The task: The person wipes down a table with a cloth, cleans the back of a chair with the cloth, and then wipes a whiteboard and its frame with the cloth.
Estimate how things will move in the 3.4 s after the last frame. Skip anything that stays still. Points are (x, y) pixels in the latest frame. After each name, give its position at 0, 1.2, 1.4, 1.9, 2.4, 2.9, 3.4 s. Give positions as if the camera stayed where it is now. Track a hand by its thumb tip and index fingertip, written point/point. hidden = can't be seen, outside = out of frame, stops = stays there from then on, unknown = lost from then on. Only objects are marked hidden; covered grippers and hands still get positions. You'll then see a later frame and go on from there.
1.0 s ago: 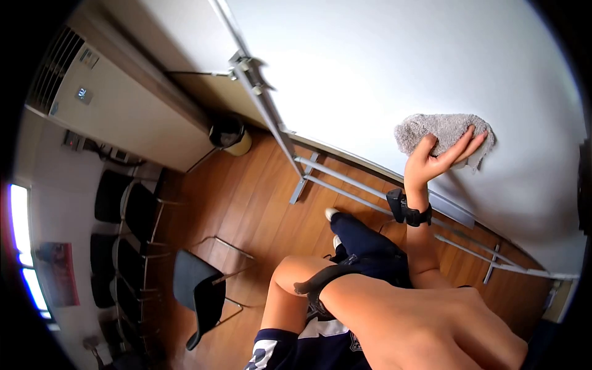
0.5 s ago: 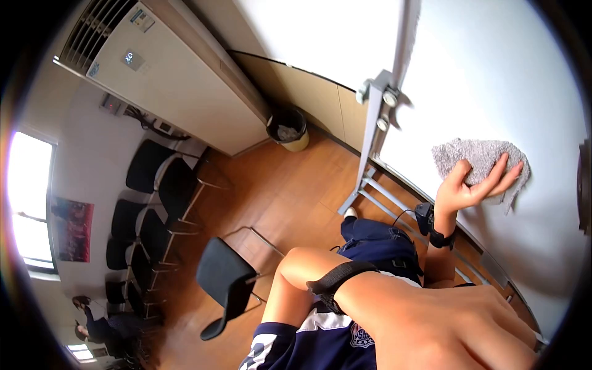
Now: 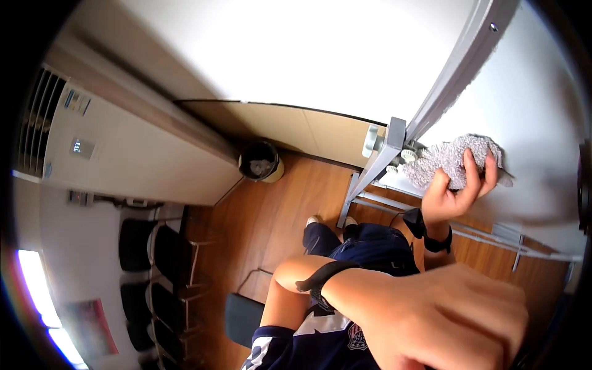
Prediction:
gray fluffy cloth: (452, 162) (382, 190) (415, 200) (415, 186) (508, 182) (406, 173) (384, 173)
left hand: outside (359, 203)/(370, 187) (382, 213)/(392, 198) (399, 207)/(399, 190) (451, 210)/(468, 183) (377, 204)/(387, 186) (352, 193)/(360, 177)
right hand: (454, 170)/(468, 148) (371, 200)/(390, 183) (401, 209)/(428, 193) (407, 194)/(409, 180) (487, 201)/(506, 185) (404, 187)/(412, 170) (376, 188)/(385, 170)

